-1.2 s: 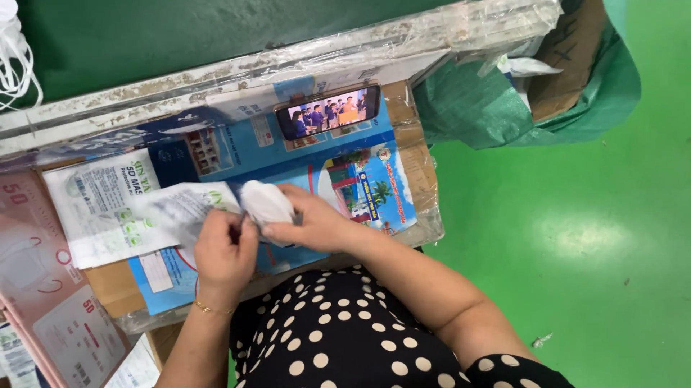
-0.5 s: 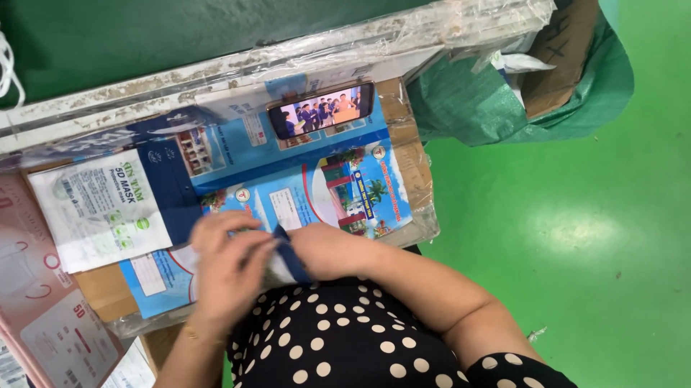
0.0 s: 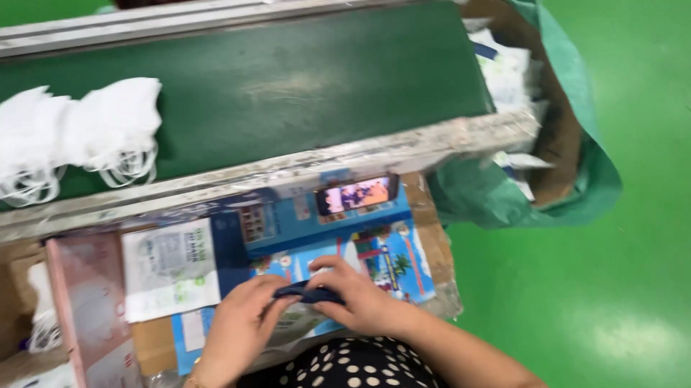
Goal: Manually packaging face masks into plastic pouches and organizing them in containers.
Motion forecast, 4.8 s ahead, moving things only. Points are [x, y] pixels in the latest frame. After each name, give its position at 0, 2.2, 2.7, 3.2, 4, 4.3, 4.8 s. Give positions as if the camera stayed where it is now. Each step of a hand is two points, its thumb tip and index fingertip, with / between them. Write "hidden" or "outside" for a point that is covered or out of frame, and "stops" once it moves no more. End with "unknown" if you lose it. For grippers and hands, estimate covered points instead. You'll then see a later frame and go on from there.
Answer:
white and navy mask pouch: [296, 316] [459, 91] stops
white and navy mask pouch: [181, 267] [181, 267] [181, 267] [181, 267] [178, 256] [228, 240] [246, 250]
stack of white face masks: [117, 124] [307, 253] [373, 276] [456, 305] [302, 259] [291, 235] [292, 256]
right hand: [319, 310]/[310, 288] [318, 271]/[304, 242] [300, 264]/[289, 248] [338, 279]/[333, 273] [326, 266]/[310, 250] [299, 239]/[296, 251] [280, 261]/[282, 263]

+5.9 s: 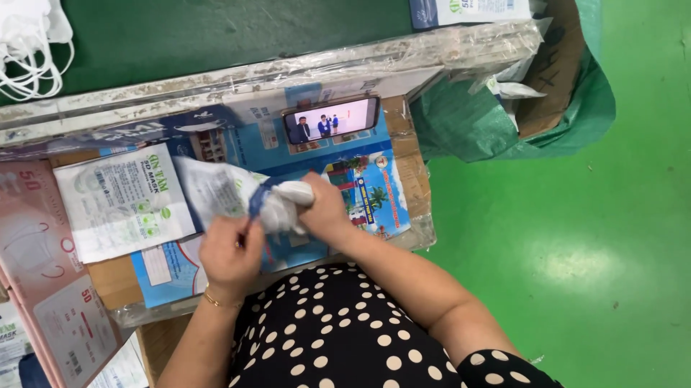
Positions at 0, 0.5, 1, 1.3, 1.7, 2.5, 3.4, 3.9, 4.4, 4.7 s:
white and navy mask pouch: [225, 194] [246, 238] [257, 246] [254, 253] [271, 254] [419, 33] outside stops
white and navy mask pouch: [127, 200] [127, 200] [127, 200] [127, 200] [127, 200] [127, 200] [127, 200] [127, 200] [117, 212] [153, 202]
stack of white face masks: [285, 205] [262, 220] hidden hidden hidden hidden hidden hidden hidden hidden
stack of white face masks: [32, 32] [32, 32] [32, 32] [32, 32] [32, 32] [110, 20] [284, 211] [293, 221] [443, 272] [311, 192]
left hand: [264, 225]/[252, 222] [234, 203]/[218, 185] [255, 224]/[246, 222] [251, 233]/[246, 217] [264, 243]/[260, 233] [171, 85]/[79, 14] [266, 243]/[248, 190] [270, 227]/[277, 193] [205, 205]/[185, 185] [226, 210]/[211, 195]
right hand: [277, 213]/[284, 195] [275, 247]/[264, 234] [276, 256]/[271, 243] [280, 245]/[270, 232] [277, 241]/[273, 230] [371, 168]/[370, 137] [307, 230]/[304, 190] [298, 233]/[296, 207] [355, 218]/[338, 213] [320, 219]/[312, 191]

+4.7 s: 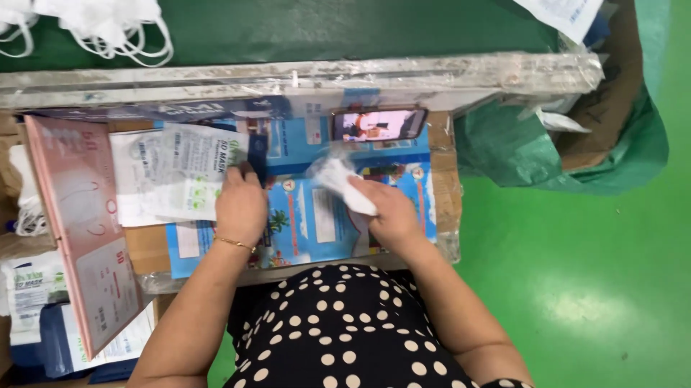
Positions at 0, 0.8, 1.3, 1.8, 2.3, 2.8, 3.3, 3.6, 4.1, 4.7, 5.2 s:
white and navy mask pouch: [205, 167] [298, 176] [306, 237] [318, 238] [296, 248] [389, 88] outside outside hidden hidden hidden
white and navy mask pouch: [146, 183] [146, 183] [146, 183] [146, 183] [146, 183] [146, 183] [146, 183] [146, 183] [146, 183] [163, 171] [166, 174]
stack of white face masks: [345, 183] [345, 185] [324, 212] hidden hidden hidden hidden hidden hidden hidden hidden
stack of white face masks: [113, 16] [113, 16] [113, 16] [113, 16] [113, 16] [113, 16] [254, 41] [339, 175] [333, 194] [427, 286] [324, 202]
left hand: [259, 188]/[246, 171] [309, 209]/[297, 208] [309, 222]/[302, 192] [309, 217]/[306, 209] [307, 223]/[300, 217] [211, 79]/[176, 41] [243, 93]/[238, 62] [297, 201]/[288, 154] [311, 204]/[320, 158] [231, 180]/[217, 152] [218, 170]/[210, 158]
right hand: [353, 210]/[350, 181] [329, 198]/[336, 183] [327, 244]/[318, 233] [324, 220]/[321, 204] [327, 225]/[318, 217] [411, 162]/[400, 169] [380, 183]/[380, 144] [356, 191]/[357, 169] [331, 209]/[344, 171] [382, 239]/[359, 231] [341, 214]/[331, 192]

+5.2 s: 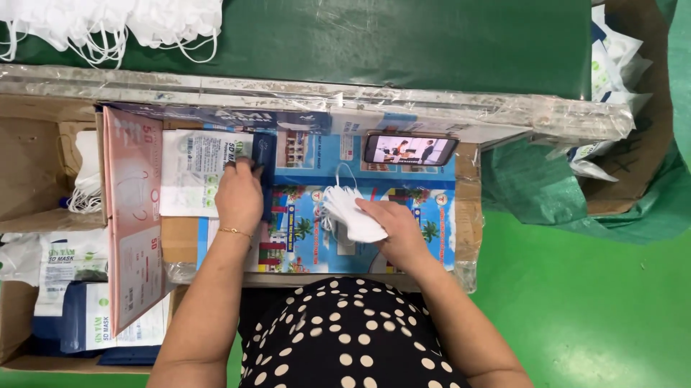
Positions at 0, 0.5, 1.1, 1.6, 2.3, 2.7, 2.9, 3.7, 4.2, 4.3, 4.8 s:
white and navy mask pouch: [214, 172] [302, 181] [328, 235] [331, 231] [342, 241] [341, 229] [486, 93] hidden hidden hidden hidden
white and navy mask pouch: hidden [246, 174] [246, 174] [246, 174] [246, 174] [246, 174] [246, 174] [246, 174] [246, 174] [246, 174] [226, 174]
stack of white face masks: [175, 22] [175, 22] [175, 22] [175, 22] [175, 22] [175, 22] [175, 22] [361, 194] [364, 217] [367, 214] [435, 293]
left hand: [254, 174]/[248, 162] [327, 212]/[317, 208] [322, 224]/[320, 197] [330, 216]/[330, 197] [332, 226]/[333, 219] [312, 202]/[315, 190] [262, 99]/[226, 48] [316, 206]/[319, 181] [336, 232]/[349, 184] [335, 227]/[353, 186] [275, 190]/[265, 165]
right hand: [366, 228]/[359, 205] [353, 207]/[362, 190] [349, 233]/[346, 208] [351, 238]/[345, 219] [355, 233]/[357, 226] [382, 219]/[379, 211] [459, 169]/[447, 157] [373, 218]/[370, 177] [354, 233]/[354, 199] [352, 234]/[351, 201] [372, 235]/[369, 219]

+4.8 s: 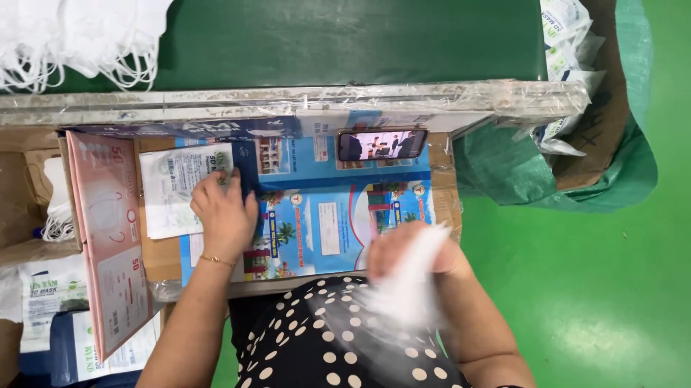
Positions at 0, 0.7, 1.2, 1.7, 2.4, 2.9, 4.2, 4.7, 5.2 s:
white and navy mask pouch: [197, 185] [199, 188] [197, 188] [252, 175] [286, 193] [279, 188] [303, 259] [314, 253] [313, 242]
stack of white face masks: [408, 286] [332, 217] [331, 219] [325, 194] [326, 217] [320, 265] hidden hidden hidden
left hand: [255, 199]/[242, 174] [249, 187]/[240, 174] [246, 180]/[235, 172] [279, 199]/[274, 201] [284, 197]/[284, 197] [305, 204]/[295, 205] [322, 230]/[320, 220] [318, 236]/[315, 229] [302, 220]/[300, 211]
right hand: [353, 235]/[349, 219] [353, 231]/[333, 210] [353, 233]/[331, 210] [335, 209]/[334, 194] [313, 213]/[308, 218] [322, 270]/[322, 254] [338, 258]/[332, 252] [327, 239]/[327, 232] [346, 232]/[343, 228]

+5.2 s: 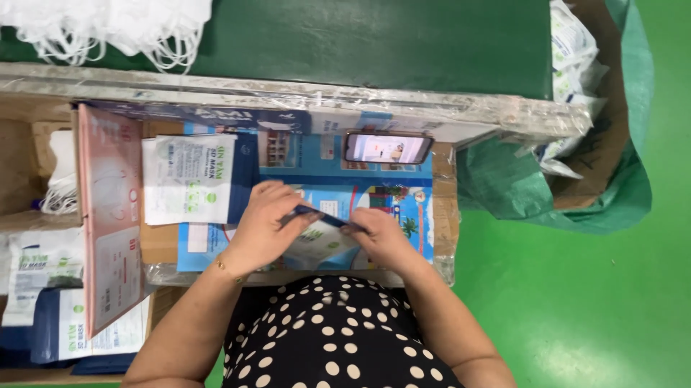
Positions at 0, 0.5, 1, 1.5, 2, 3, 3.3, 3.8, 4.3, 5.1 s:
white and navy mask pouch: [317, 238] [553, 80] hidden hidden hidden hidden hidden hidden hidden hidden
white and navy mask pouch: [201, 178] [201, 178] [201, 178] [201, 178] [201, 178] [192, 180] [221, 169] [268, 200] [300, 249] [271, 270]
stack of white face masks: [164, 24] [217, 12] [309, 180] [340, 222] [337, 220] [337, 217] [301, 261] [332, 206] [321, 232] hidden
left hand: [311, 214]/[310, 205] [220, 44]/[191, 0] [293, 204]/[301, 194] [309, 238]/[319, 189] [317, 228]/[331, 192] [237, 185]/[229, 173] [259, 179]/[248, 183] [312, 224]/[301, 223] [305, 232]/[303, 212] [292, 235]/[281, 227]
right hand: [350, 231]/[348, 226] [403, 201]/[398, 183] [379, 218]/[359, 181] [344, 233]/[351, 198] [336, 235]/[333, 203] [348, 234]/[340, 206] [327, 246]/[325, 223] [323, 224]/[326, 207] [315, 258]/[315, 233] [326, 256]/[319, 248]

